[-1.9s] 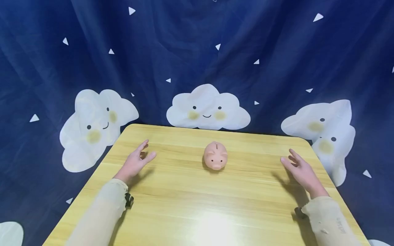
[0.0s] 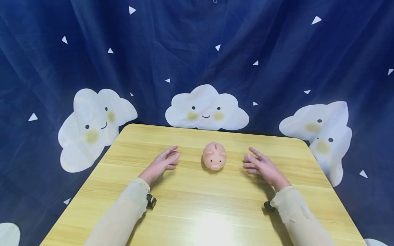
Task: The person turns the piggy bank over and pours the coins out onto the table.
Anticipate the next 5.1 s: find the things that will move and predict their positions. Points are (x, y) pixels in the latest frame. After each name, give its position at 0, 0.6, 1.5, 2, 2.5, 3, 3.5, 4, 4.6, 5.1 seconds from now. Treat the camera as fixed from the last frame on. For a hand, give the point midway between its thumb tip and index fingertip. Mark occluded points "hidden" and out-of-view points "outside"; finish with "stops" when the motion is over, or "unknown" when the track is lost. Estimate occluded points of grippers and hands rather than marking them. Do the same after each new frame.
left hand: (176, 151) (187, 151) (199, 152) (205, 150) (206, 150) (204, 151) (199, 150) (202, 154) (201, 157) (205, 160)
right hand: (249, 152) (242, 152) (226, 152) (224, 151) (224, 152) (222, 153) stops

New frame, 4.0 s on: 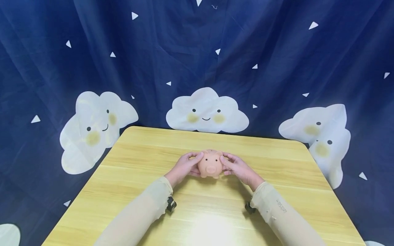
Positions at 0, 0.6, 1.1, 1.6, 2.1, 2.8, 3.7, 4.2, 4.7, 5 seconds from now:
round black stopper: hidden hidden hidden (214, 179) (211, 179) (209, 174) (207, 168) (207, 167) (208, 166) (210, 164)
left hand: (202, 156) (202, 159) (205, 162) (211, 163) (210, 167) (207, 161) (205, 163) stops
right hand: (219, 156) (218, 156) (220, 155) (219, 160) (218, 162) (215, 160) (215, 158) (212, 163) stops

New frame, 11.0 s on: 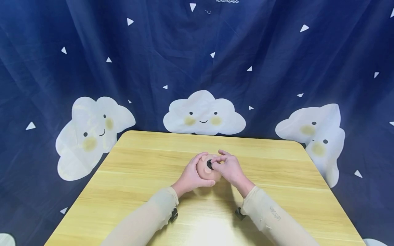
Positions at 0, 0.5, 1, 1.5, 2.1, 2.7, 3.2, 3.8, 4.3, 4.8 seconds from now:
pink piggy bank: (209, 168) (208, 169) (210, 170) (210, 171) (208, 176) (208, 176) (208, 176) stops
round black stopper: (211, 164) (211, 165) (211, 166) (212, 166) (210, 172) (211, 173) (210, 172) (225, 158) (253, 153) (266, 160)
left hand: (211, 168) (210, 169) (211, 171) (212, 171) (211, 174) (211, 176) (210, 176) (208, 175) stops
right hand: (212, 165) (211, 167) (215, 169) (215, 170) (213, 172) (213, 174) (214, 172) (227, 159) (256, 154) (271, 162)

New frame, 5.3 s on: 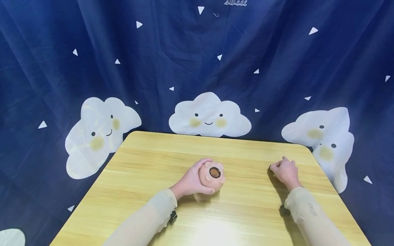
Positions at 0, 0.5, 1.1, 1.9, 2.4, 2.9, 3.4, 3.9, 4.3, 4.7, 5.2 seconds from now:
left hand: (212, 176) (213, 176) (213, 176) (213, 176) (213, 176) (213, 175) (212, 174) (213, 173) (212, 172) (209, 170) (207, 165)
right hand: (276, 172) (274, 174) (269, 176) (263, 160) (248, 161) (228, 167) (221, 170) (221, 169) stops

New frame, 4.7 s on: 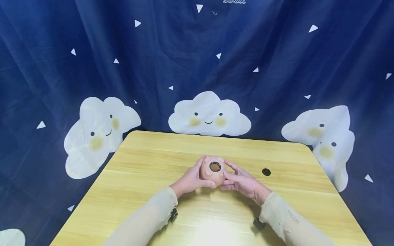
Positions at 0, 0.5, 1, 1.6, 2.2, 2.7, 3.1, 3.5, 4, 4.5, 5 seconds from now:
left hand: (209, 169) (207, 164) (206, 162) (207, 163) (208, 167) (208, 161) (209, 163) (206, 164) (207, 166) (209, 168) (210, 169)

